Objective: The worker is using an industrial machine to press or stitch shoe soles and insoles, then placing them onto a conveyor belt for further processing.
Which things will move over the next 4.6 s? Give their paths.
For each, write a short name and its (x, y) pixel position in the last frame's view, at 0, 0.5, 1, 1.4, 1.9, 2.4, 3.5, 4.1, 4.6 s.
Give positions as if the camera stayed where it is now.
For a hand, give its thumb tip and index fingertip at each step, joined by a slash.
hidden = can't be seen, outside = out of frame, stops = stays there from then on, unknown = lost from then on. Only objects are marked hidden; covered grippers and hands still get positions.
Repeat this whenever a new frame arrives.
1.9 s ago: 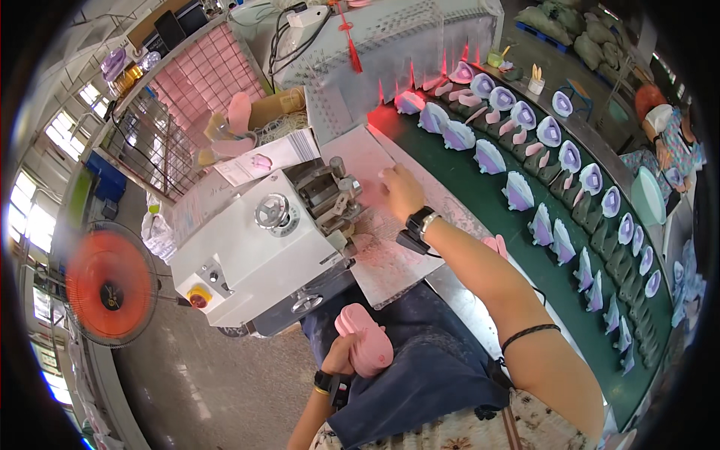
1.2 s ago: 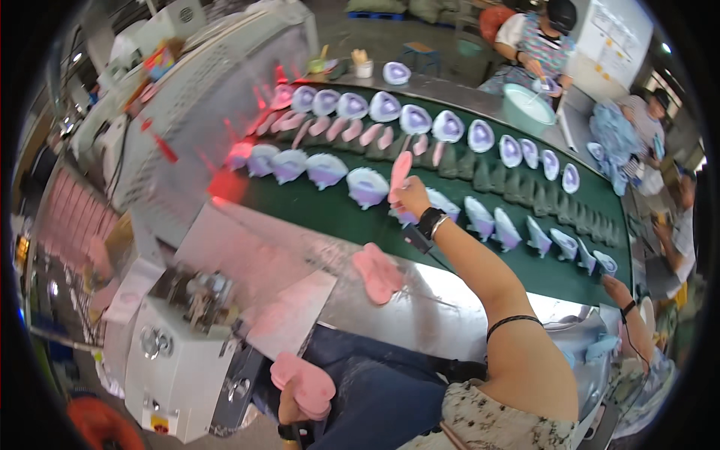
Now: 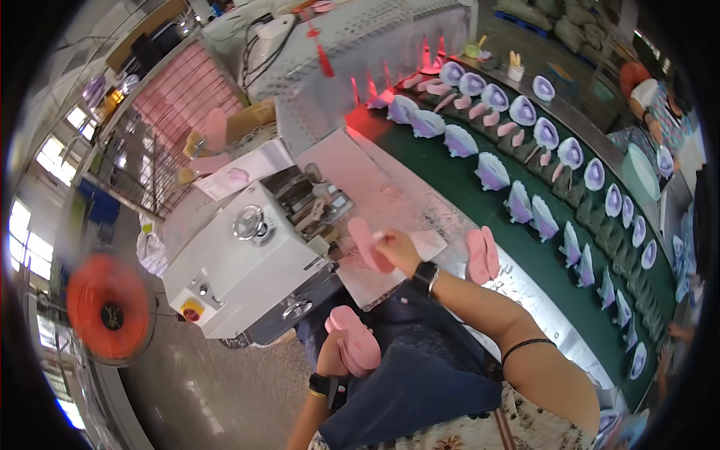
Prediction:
stack of pink insoles: (354, 340) (353, 347) (357, 342) (383, 328) (382, 323) (357, 351) (365, 344) (382, 339) (368, 334)
pink insole: (369, 244) (350, 195) (417, 154) (583, 208) (580, 190) stops
pink insole: hidden hidden hidden hidden hidden (377, 250) (486, 193) (590, 194) (590, 194)
left hand: (345, 332)/(357, 322) (344, 344)/(357, 331) (349, 335)/(360, 331) (376, 322)/(385, 311) (379, 320)/(383, 307) (350, 345)/(363, 335) (356, 336)/(372, 334) (378, 328)/(391, 324) (363, 320)/(377, 318)
right hand: (374, 246)/(376, 244) (360, 192)/(364, 183) (411, 174)/(410, 176) (572, 217)/(573, 214) (455, 256)/(453, 260) (375, 240)/(375, 230) (477, 208)/(478, 203) (562, 201)/(564, 196) (399, 301)/(399, 301)

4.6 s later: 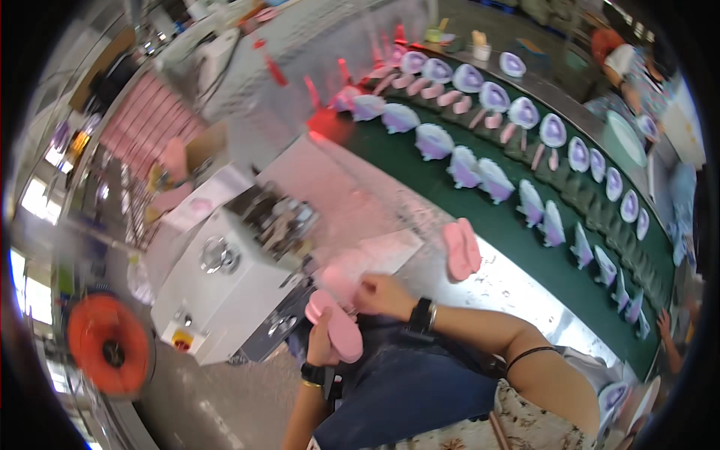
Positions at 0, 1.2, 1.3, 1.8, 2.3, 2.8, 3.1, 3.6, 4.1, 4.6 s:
stack of pink insoles: (336, 326) (345, 343) (350, 340) (360, 331) (353, 338) (339, 355) (334, 358) (350, 349) (368, 340) (350, 341)
pink insole: (343, 283) (455, 163) (500, 165) (571, 172) (562, 169) stops
pink insole: hidden hidden hidden hidden (367, 292) (321, 219) (320, 224) (479, 177) (582, 178) (570, 172)
left hand: (329, 313)/(343, 310) (332, 332)/(348, 333) (338, 330)/(353, 329) (351, 326)/(362, 319) (348, 327)/(360, 325) (325, 346)/(344, 339) (321, 348)/(337, 343) (340, 343)/(353, 341) (361, 332)/(373, 329) (344, 328)/(356, 326)
right hand: (361, 290)/(362, 290) (446, 178)/(447, 177) (492, 181)/(495, 176) (555, 182)/(557, 175) (378, 296)/(382, 293) (335, 222)/(340, 209) (320, 208)/(330, 202) (473, 188)/(475, 189) (553, 181)/(555, 174) (371, 318)/(370, 313)

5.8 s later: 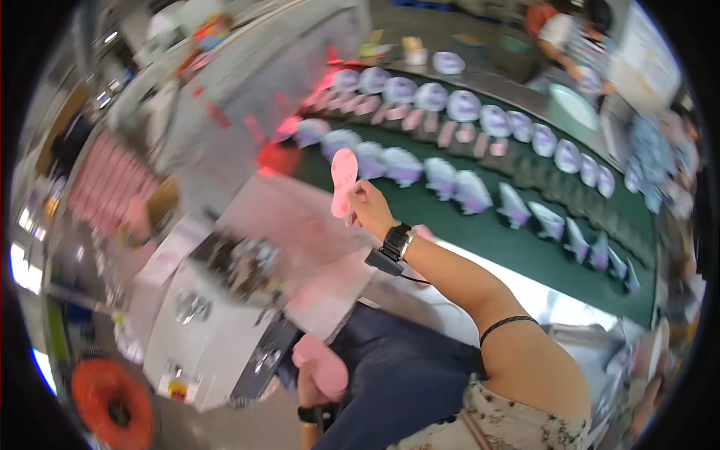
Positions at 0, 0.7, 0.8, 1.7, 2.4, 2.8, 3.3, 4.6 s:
stack of pink insoles: (322, 366) (342, 352) (343, 352) (325, 376) (333, 368) (347, 361) (348, 354) (330, 374)
pink insole: (343, 182) (511, 165) stops
pink insole: hidden hidden hidden (272, 249) (406, 178) (538, 172) (529, 168) (529, 168)
left hand: (313, 363)/(327, 358) (336, 347)/(345, 338) (339, 348)/(348, 339) (308, 368)/(327, 358) (322, 358)/(338, 358) (342, 357)/(350, 346) (345, 345)/(350, 340) (328, 376)/(329, 364)
right hand: (350, 195)/(352, 198) (492, 164)/(497, 155) (448, 179)/(447, 175) (298, 237)/(296, 223) (404, 192)/(407, 193) (535, 182)/(537, 178) (360, 326)/(358, 321) (325, 204)/(325, 210)

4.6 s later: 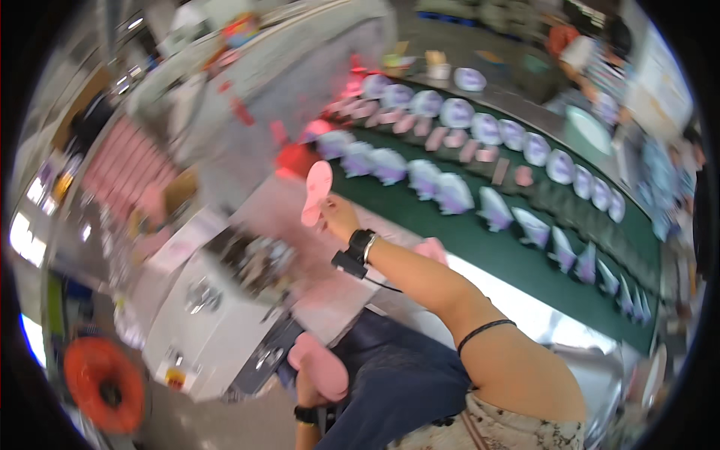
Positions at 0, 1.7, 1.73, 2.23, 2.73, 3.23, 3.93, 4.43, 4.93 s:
stack of pink insoles: (321, 366) (330, 362) (329, 366) (326, 385) (326, 381) (349, 366) (342, 361) (333, 384) (318, 394)
pink insole: (316, 192) (524, 179) stops
pink insole: hidden (333, 317) (328, 310) (288, 248) (308, 201) (541, 190) (536, 183) stops
pink insole: hidden hidden hidden hidden hidden hidden hidden (301, 274) (288, 260)
left hand: (318, 367)/(320, 357) (322, 348)/(334, 348) (318, 352)/(331, 351) (307, 374)/(324, 367) (306, 370)/(324, 367) (338, 352)/(353, 350) (340, 344)/(346, 339) (315, 371)/(335, 368) (300, 384)/(315, 378)
right hand: (320, 203)/(320, 209) (340, 323)/(345, 319) (336, 312)/(340, 307) (302, 246)/(304, 231) (312, 212)/(318, 216) (532, 199)/(535, 198) (354, 341)/(357, 337) (311, 265)/(312, 259) (286, 252)/(292, 252)

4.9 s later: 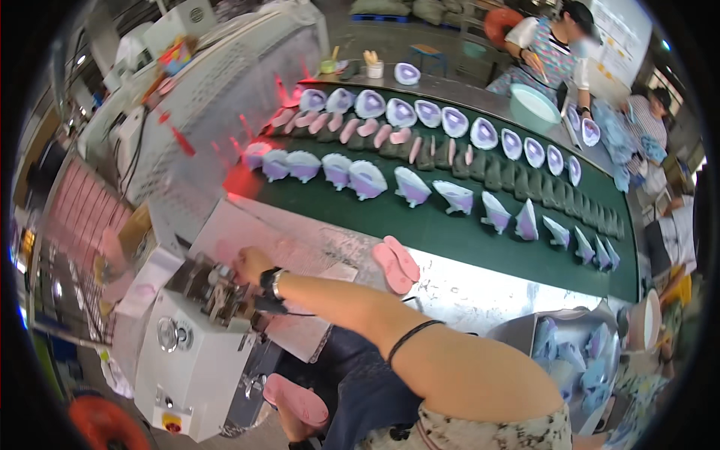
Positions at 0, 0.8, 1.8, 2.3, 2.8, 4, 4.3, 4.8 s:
stack of pink insoles: (297, 400) (325, 368) (314, 400) (307, 400) (317, 389) (316, 395) (320, 401) (316, 404)
pink insole: (237, 270) (494, 174) (481, 166) stops
pink insole: hidden hidden (269, 289) (255, 279) (385, 194) (494, 169) stops
pink insole: hidden hidden hidden hidden hidden (298, 313) (264, 284) (256, 262)
left hand: (276, 392)/(291, 385) (314, 360)/(326, 354) (291, 392)/(311, 384) (288, 396)/(311, 388) (301, 377)/(319, 375) (293, 383)/(315, 375) (297, 392)/(319, 382) (297, 396)/(312, 388)
right hand: (237, 265)/(243, 265) (492, 186)/(495, 181) (274, 279)/(273, 271) (260, 263)/(260, 255) (384, 207)/(386, 206) (305, 310)/(306, 304) (275, 272)/(276, 263) (256, 251)/(263, 248)

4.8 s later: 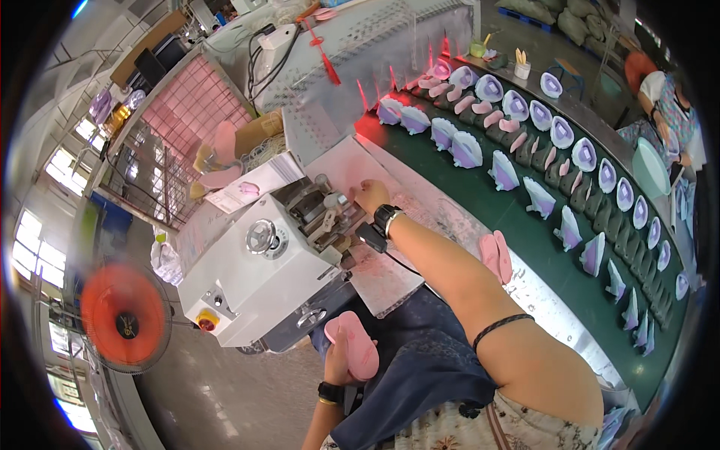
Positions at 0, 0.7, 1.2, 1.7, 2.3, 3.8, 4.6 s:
stack of pink insoles: (353, 344) (383, 332) (394, 326) (359, 353) (357, 351) (373, 341) (353, 362)
pink insole: (356, 195) (600, 204) (594, 202) stops
pink insole: hidden hidden hidden (362, 233) (359, 202) (607, 213) (607, 213)
pink insole: hidden hidden hidden hidden hidden (387, 288) (362, 215)
left hand: (341, 330)/(356, 329) (380, 317)/(390, 317) (390, 317)/(397, 317) (343, 336)/(366, 337) (346, 339)/(362, 339) (358, 321)/(381, 321) (337, 349)/(355, 348)
right hand: (356, 188)/(362, 188) (594, 213)/(596, 212) (429, 291)/(431, 292) (367, 226)/(372, 218) (359, 195)/(364, 199) (396, 290)/(395, 284) (358, 207)/(366, 209)

